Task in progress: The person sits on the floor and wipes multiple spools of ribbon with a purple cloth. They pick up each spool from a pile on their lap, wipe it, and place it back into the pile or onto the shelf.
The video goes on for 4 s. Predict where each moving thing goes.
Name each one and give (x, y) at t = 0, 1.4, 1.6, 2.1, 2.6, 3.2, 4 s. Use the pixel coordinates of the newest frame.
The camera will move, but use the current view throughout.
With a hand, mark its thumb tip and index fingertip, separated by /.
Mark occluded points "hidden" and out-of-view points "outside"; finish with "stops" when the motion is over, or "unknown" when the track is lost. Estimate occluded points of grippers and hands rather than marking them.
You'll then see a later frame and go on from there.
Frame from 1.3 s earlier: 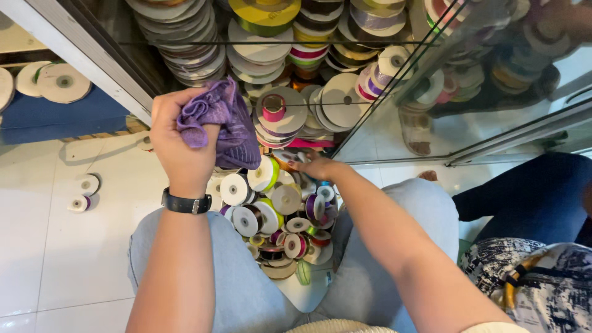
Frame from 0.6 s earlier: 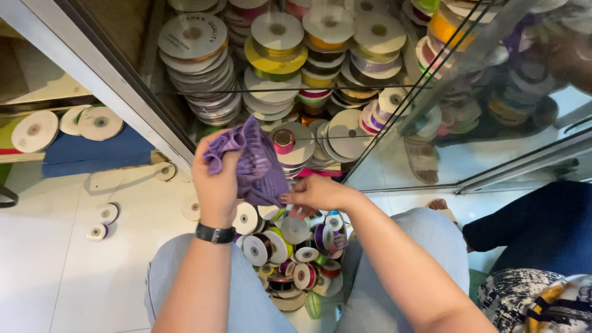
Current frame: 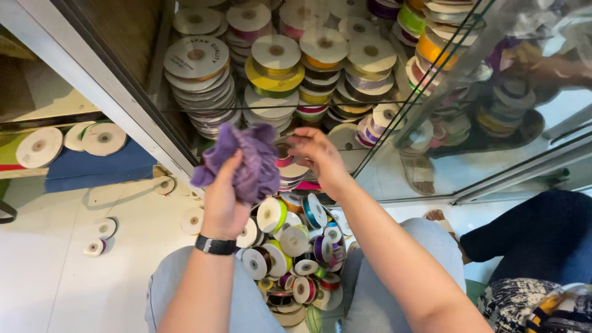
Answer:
purple cloth: (242, 162) (251, 167) (233, 163) (267, 161) (275, 182) (326, 199) (278, 180)
yellow spool of olive-green ribbon: (275, 72) (326, 133) (329, 134) (307, 186) (302, 212) (317, 173) (316, 177)
white spool of purple ribbon: (276, 52) (288, 160) (269, 152) (329, 130) stops
left hand: (240, 155)/(243, 151) (285, 169)/(267, 158) (266, 159)/(255, 155) (283, 171)/(273, 162) (278, 199)/(264, 182) (310, 222)/(331, 202) (286, 173)/(284, 166)
right hand: (299, 148)/(299, 137) (344, 148)/(336, 147) (335, 155)/(334, 156) (317, 186)/(307, 180) (296, 206)/(303, 202) (338, 159)/(313, 168) (332, 162)/(318, 162)

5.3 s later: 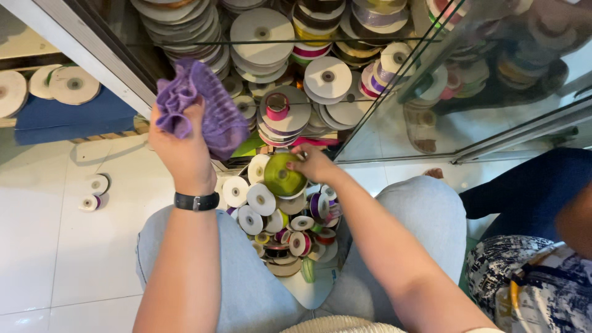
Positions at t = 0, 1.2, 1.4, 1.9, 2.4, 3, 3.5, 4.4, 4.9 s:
purple cloth: (202, 106) (236, 114) (239, 112) (308, 128) (304, 128) (310, 131) (303, 137) (301, 144) (301, 138)
yellow spool of olive-green ribbon: (284, 173) (296, 166) stops
white spool of purple ribbon: (327, 77) (327, 80) (324, 100) (281, 109) (288, 98) (283, 111) (303, 118) (335, 129) (325, 147)
left hand: (201, 103)/(186, 99) (233, 122)/(221, 99) (246, 119)/(215, 83) (304, 157)/(308, 115) (201, 83)/(82, 15) (319, 161)/(319, 136) (305, 168)/(274, 115) (320, 178)/(304, 139) (297, 162)/(313, 132)
right hand: (284, 173)/(289, 160) (333, 100)/(335, 112) (336, 110)/(340, 115) (315, 129)/(317, 125) (320, 123)/(320, 98) (323, 121)/(302, 120) (346, 117)/(281, 132) (351, 104)/(307, 104) (334, 118)/(302, 125)

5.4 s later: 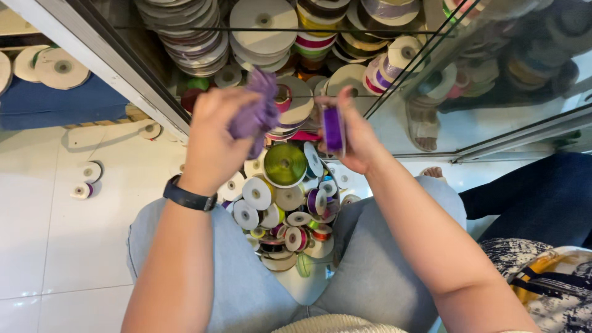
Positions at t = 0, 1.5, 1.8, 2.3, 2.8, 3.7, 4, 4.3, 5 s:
purple cloth: (256, 111) (197, 89) (208, 90) (303, 106) (292, 110) (348, 147) (316, 123) (317, 135) (243, 108)
white spool of purple ribbon: (332, 128) (285, 172) stops
large cream ribbon spool: (264, 22) (263, 25) (289, 54) (293, 92) (290, 104) (340, 108) (325, 141) (330, 123) (303, 149)
left hand: (251, 142)/(261, 105) (208, 93)/(185, 80) (217, 94)/(192, 76) (305, 137)/(304, 95) (295, 142)/(299, 106) (335, 176)/(353, 157) (313, 160)/(326, 132) (312, 163)/(322, 145) (245, 131)/(242, 92)
right hand: (344, 100)/(315, 108) (280, 48)/(283, 64) (310, 63)/(308, 69) (317, 119)/(308, 110) (316, 115)/(301, 107) (381, 93)/(313, 86) (349, 111)/(297, 123) (362, 96)/(305, 107) (316, 167)/(279, 142)

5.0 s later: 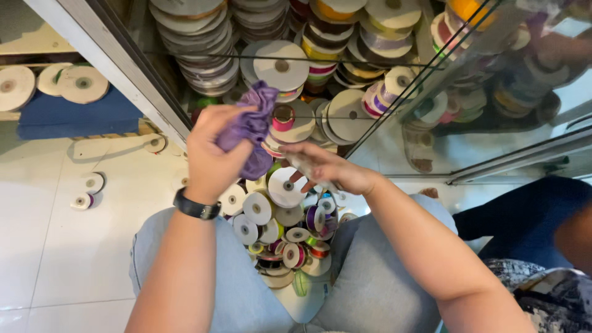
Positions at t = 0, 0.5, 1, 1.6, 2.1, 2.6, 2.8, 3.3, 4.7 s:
purple cloth: (252, 128) (247, 138) (262, 141) (229, 126) (218, 125) (220, 121) (217, 121) (228, 122) (304, 138)
large cream ribbon spool: (305, 166) (275, 244) (270, 260) (269, 267) stops
white spool of pink ribbon: (281, 66) (281, 66) (281, 66) (281, 66) (281, 66) (275, 63) (274, 62) (287, 79) (292, 129)
left hand: (252, 149)/(252, 113) (246, 143)/(240, 110) (254, 155)/(263, 124) (231, 135)/(220, 111) (214, 133)/(206, 115) (218, 135)/(209, 116) (214, 134)/(205, 115) (226, 134)/(217, 114) (315, 165)/(323, 147)
right hand: (317, 183)/(283, 160) (294, 265)/(259, 243) (264, 278)/(249, 266) (263, 285)/(247, 274) (248, 183)/(241, 181) (292, 81)/(295, 88) (297, 80)/(302, 88) (310, 96)/(308, 101) (328, 126)/(300, 121)

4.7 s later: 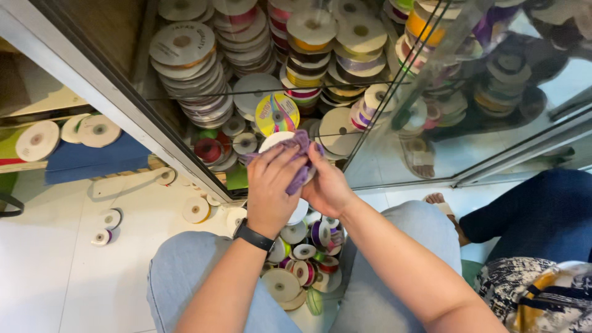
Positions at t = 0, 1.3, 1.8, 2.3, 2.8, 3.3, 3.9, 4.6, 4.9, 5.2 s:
purple cloth: (294, 159) (131, 172) (323, 178) (277, 159) (294, 167) (276, 190) (229, 161) (219, 154) (224, 156) (241, 154)
white spool of pink ribbon: (282, 153) (303, 155) (299, 156) (306, 153) (317, 169) (297, 166) (291, 268) stops
yellow spool with rainbow label: (277, 115) (277, 115) (277, 115) (277, 115) (277, 115) (277, 115) (277, 115) (275, 116) (273, 117) (282, 145)
left hand: (307, 183)/(312, 165) (129, 211)/(98, 228) (322, 203)/(323, 181) (284, 174)/(279, 155) (301, 190)/(302, 171) (277, 194)/(283, 178) (227, 160)/(221, 145) (213, 153)/(204, 141) (217, 157)/(209, 143) (247, 159)/(233, 137)
right hand: (315, 146)/(290, 145) (334, 140)/(288, 144) (318, 141)/(300, 156) (327, 147)/(304, 146) (346, 149)/(290, 151) (300, 163)/(303, 159) (287, 264)/(285, 264) (302, 128)/(307, 131) (282, 129)/(290, 134) (295, 151)/(302, 131)

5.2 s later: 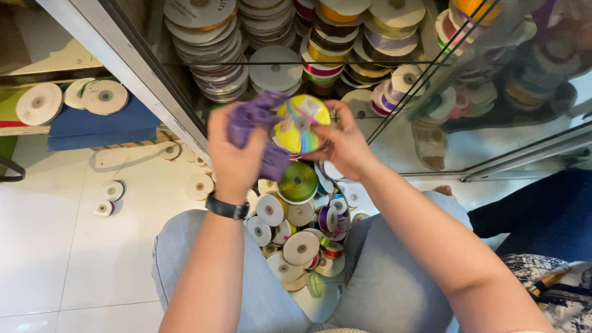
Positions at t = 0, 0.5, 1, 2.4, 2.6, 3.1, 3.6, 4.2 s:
purple cloth: (259, 130) (316, 149) (274, 131) (338, 162) (305, 145) (317, 153) (324, 154) (338, 159)
yellow spool with rainbow label: (301, 124) (310, 121) (331, 130) (322, 142) (338, 143) (337, 143) (339, 142) (317, 139)
left hand: (265, 135)/(252, 111) (310, 158)/(319, 137) (276, 138)/(274, 114) (336, 189)/(345, 169) (310, 169)/(319, 150) (314, 177)/(326, 163) (320, 184)/(333, 167) (332, 189)/(344, 168)
right hand: (314, 131)/(321, 110) (330, 126)/(323, 115) (349, 126)/(339, 119) (338, 128)/(315, 135) (352, 120)/(326, 122) (349, 119)/(323, 121) (349, 118)/(323, 118) (334, 135)/(315, 140)

